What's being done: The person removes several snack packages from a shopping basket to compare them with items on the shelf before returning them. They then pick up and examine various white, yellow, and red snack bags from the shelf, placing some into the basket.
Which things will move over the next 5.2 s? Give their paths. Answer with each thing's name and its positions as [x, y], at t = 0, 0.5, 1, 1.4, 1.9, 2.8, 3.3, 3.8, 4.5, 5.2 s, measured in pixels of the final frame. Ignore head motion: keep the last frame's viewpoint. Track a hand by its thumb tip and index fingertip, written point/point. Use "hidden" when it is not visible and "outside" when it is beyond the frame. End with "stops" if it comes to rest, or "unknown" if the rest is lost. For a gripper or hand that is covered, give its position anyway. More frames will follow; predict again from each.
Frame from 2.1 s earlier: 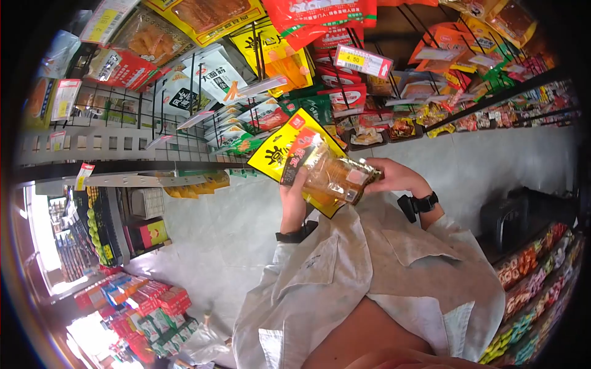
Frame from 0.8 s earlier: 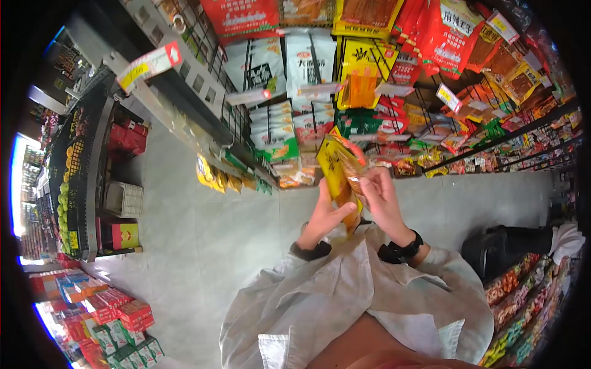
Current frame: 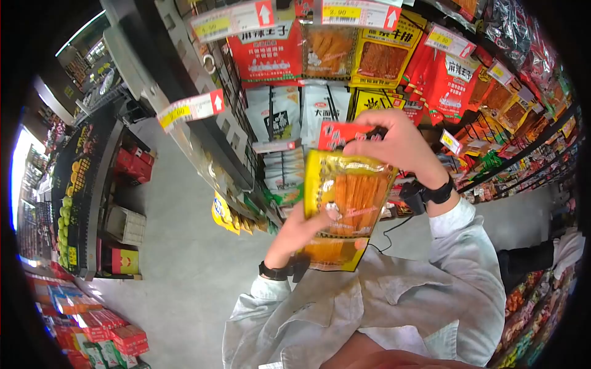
clear spicy-strip packet with red top: [351, 184] [353, 101] [350, 90] [347, 88] [349, 81] [330, 53] [324, 57] stops
yellow snack packet: [334, 221] [308, 111] [298, 104] [299, 98] [301, 91] [289, 124] [340, 226] [373, 239] [383, 172] [382, 163]
left hand: [333, 212]/[331, 200] [324, 113]/[320, 112] [314, 107]/[306, 107] [312, 100]/[310, 95] [306, 90]/[309, 80] [289, 125]/[280, 115] [346, 239]/[334, 226] [369, 239]/[363, 232] [381, 170]/[376, 161] [381, 152]/[375, 145]
right hand: [349, 151]/[353, 140] [363, 38]/[355, 24] [358, 33]/[362, 18] [356, 31]/[364, 14] [368, 31]/[373, 14] [331, 19]/[335, 9] [372, 213]/[356, 187] [397, 228]/[392, 221] [410, 158]/[403, 153] [405, 137]/[403, 132]

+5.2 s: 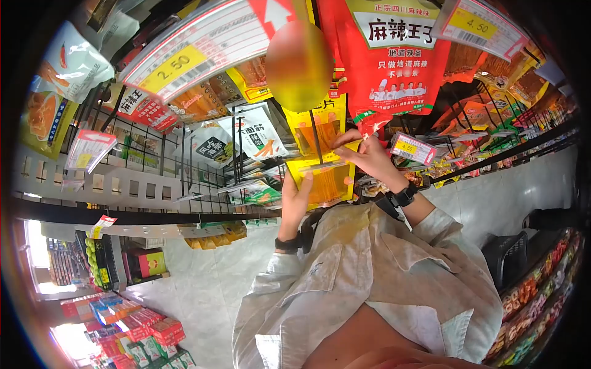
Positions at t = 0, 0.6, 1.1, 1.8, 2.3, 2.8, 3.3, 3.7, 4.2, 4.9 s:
yellow snack packet: [323, 178] [315, 141] [321, 132] stops
left hand: [310, 173]/[306, 162] [297, 187]/[284, 166] [281, 278]/[283, 277] [305, 259]/[303, 257] [318, 318]/[312, 315] [315, 331]/[306, 329] [314, 333]/[305, 331] [295, 331]/[287, 328] [303, 332]/[298, 330] [373, 306]/[374, 291]
right hand: [338, 150]/[337, 142] [324, 100]/[334, 94] [383, 282]/[383, 282] [380, 347]/[380, 346] [400, 318]/[398, 319] [417, 295]/[431, 290] [410, 293]/[422, 290] [411, 294]/[423, 286] [408, 301]/[410, 300] [437, 332]/[446, 324]

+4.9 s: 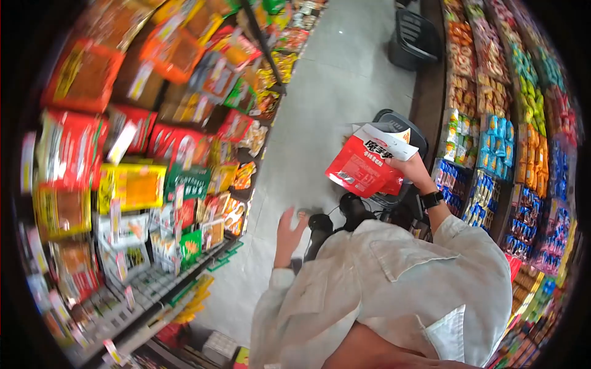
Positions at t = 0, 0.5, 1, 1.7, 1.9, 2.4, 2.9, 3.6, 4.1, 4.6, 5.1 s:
silver-edged packet of brown snack: [362, 130] [255, 182] [247, 163] [242, 150] [236, 159] [229, 198] [246, 219] [246, 126] [243, 82] [234, 79] [239, 75]
red and white konjac snack pouch: [369, 161] [278, 235] [249, 222] [242, 236] [236, 244] [225, 267] [231, 244] [237, 176] [220, 137] [243, 86] [245, 91]
red and white konjac snack pouch: hidden [279, 196] [236, 177] [255, 201] [253, 213] [239, 250] [254, 229] [268, 154] hidden hidden hidden
left hand: [305, 220]/[292, 209] [274, 260]/[276, 242] [258, 244]/[253, 231] [256, 252]/[251, 241] [251, 261]/[248, 243] [235, 285]/[235, 261] [232, 264]/[239, 247] [239, 193]/[244, 182] [219, 161]/[215, 151] [236, 107]/[234, 103] [249, 99]/[247, 101]
right hand: [388, 163]/[386, 146] [279, 215]/[277, 208] [256, 188]/[254, 187] [239, 139]/[238, 139] [231, 146]/[233, 146] [225, 190]/[228, 186] [269, 257]/[251, 245] [251, 124]/[245, 113] [249, 69]/[245, 66] [233, 60]/[224, 55] [235, 64]/[236, 64]

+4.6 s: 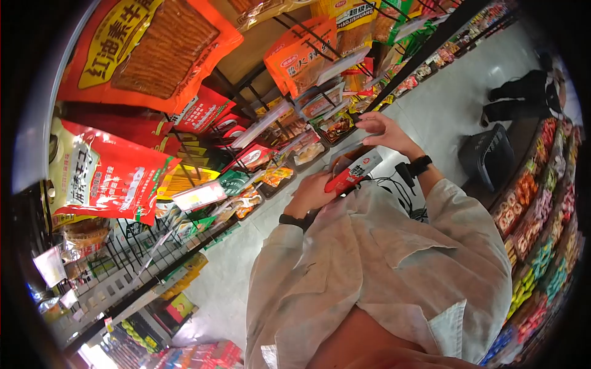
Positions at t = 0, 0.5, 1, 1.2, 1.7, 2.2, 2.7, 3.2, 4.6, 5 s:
silver-edged packet of brown snack: [349, 155] [346, 121] [332, 116] [333, 114] [317, 99] [317, 99] [317, 99] hidden hidden hidden
red and white konjac snack pouch: [354, 172] [348, 163] [352, 165] [352, 167] [336, 198] [267, 284] [267, 309] [213, 304] [209, 297] [223, 233]
red and white konjac snack pouch: hidden hidden hidden hidden hidden [282, 254] [263, 315] [239, 320] [228, 315] [210, 309]
left hand: [335, 192]/[334, 180] [348, 181]/[343, 176] [352, 186]/[347, 182] [351, 190]/[346, 187] [337, 215]/[330, 211] [284, 291]/[274, 281] [278, 315]/[274, 304] [240, 329]/[238, 320] [215, 302]/[222, 295] [205, 301]/[207, 289]
right hand: [366, 143]/[359, 121] [353, 112]/[352, 109] [337, 102]/[337, 99] [340, 98]/[340, 99] [339, 101]/[344, 99] [290, 249]/[281, 239] [278, 306]/[261, 292] [219, 298]/[212, 291] [211, 284]/[207, 278] [227, 228]/[229, 220]

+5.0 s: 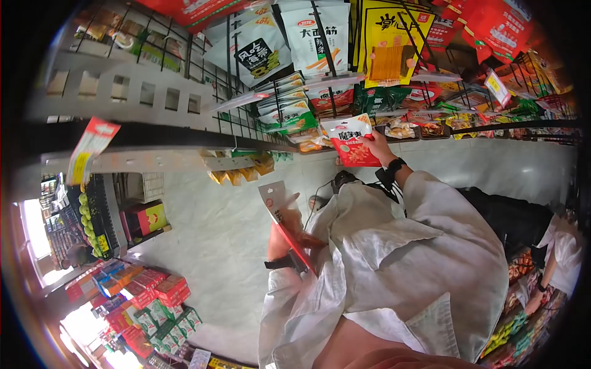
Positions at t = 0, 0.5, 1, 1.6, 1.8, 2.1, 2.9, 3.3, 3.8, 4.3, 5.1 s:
red and white konjac snack pouch: [353, 141] [346, 129] [344, 124] [334, 105] [333, 103] [333, 103] [333, 103] [333, 103] hidden hidden hidden
red and white konjac snack pouch: [287, 229] [299, 211] [309, 208] [304, 216] [298, 210] [290, 226] [344, 208] [371, 146] [343, 124] [345, 129] [336, 111]
small clear bag of orange snacks: [294, 227] [306, 209] [316, 206] [311, 212] [309, 218] [307, 227] [300, 248] [305, 222] [319, 198] [324, 193] [316, 198]
left hand: [292, 212]/[295, 197] [305, 197]/[305, 184] [305, 188]/[312, 180] [295, 193]/[304, 185] [276, 200]/[290, 195] [262, 220]/[271, 215] [287, 240]/[289, 226] [290, 217]/[294, 204] [304, 198]/[303, 187] [310, 191]/[307, 181] [306, 197]/[303, 184]
right hand: [359, 139]/[360, 133] [354, 127]/[356, 123] [354, 123]/[355, 120] [349, 102]/[357, 107] [343, 130]/[339, 133] [319, 208]/[313, 204] [358, 221]/[360, 201] [380, 157]/[383, 152] [355, 132]/[355, 130] [357, 132]/[357, 130] [348, 112]/[357, 115]

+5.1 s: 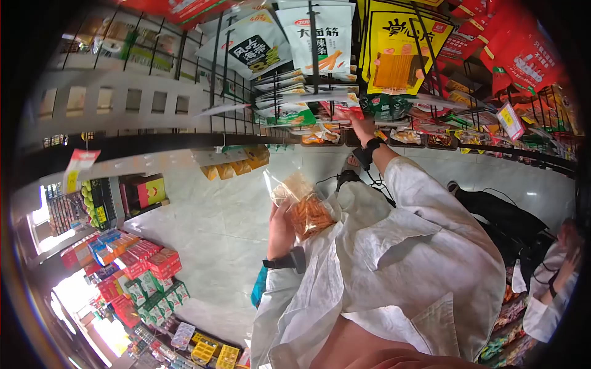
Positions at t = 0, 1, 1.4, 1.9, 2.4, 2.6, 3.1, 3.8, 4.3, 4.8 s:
small clear bag of orange snacks: [299, 203] [278, 231] [281, 245] [302, 277] [287, 287] [268, 283] [244, 288] [249, 267] [260, 256] [236, 261]
left hand: [288, 201]/[288, 187] [269, 242]/[274, 230] [272, 257]/[274, 247] [296, 286]/[292, 278] [280, 297]/[276, 288] [258, 291]/[249, 279] [243, 299]/[239, 284] [260, 286]/[255, 267] [269, 273]/[271, 260] [240, 277]/[246, 269]
right hand: [350, 114]/[359, 117] [289, 248]/[288, 238] [291, 261]/[292, 252] [314, 284]/[309, 274] [292, 293]/[291, 284] [273, 293]/[274, 284] [241, 304]/[241, 291] [254, 287]/[252, 274] [265, 276]/[260, 267] [240, 276]/[237, 269]

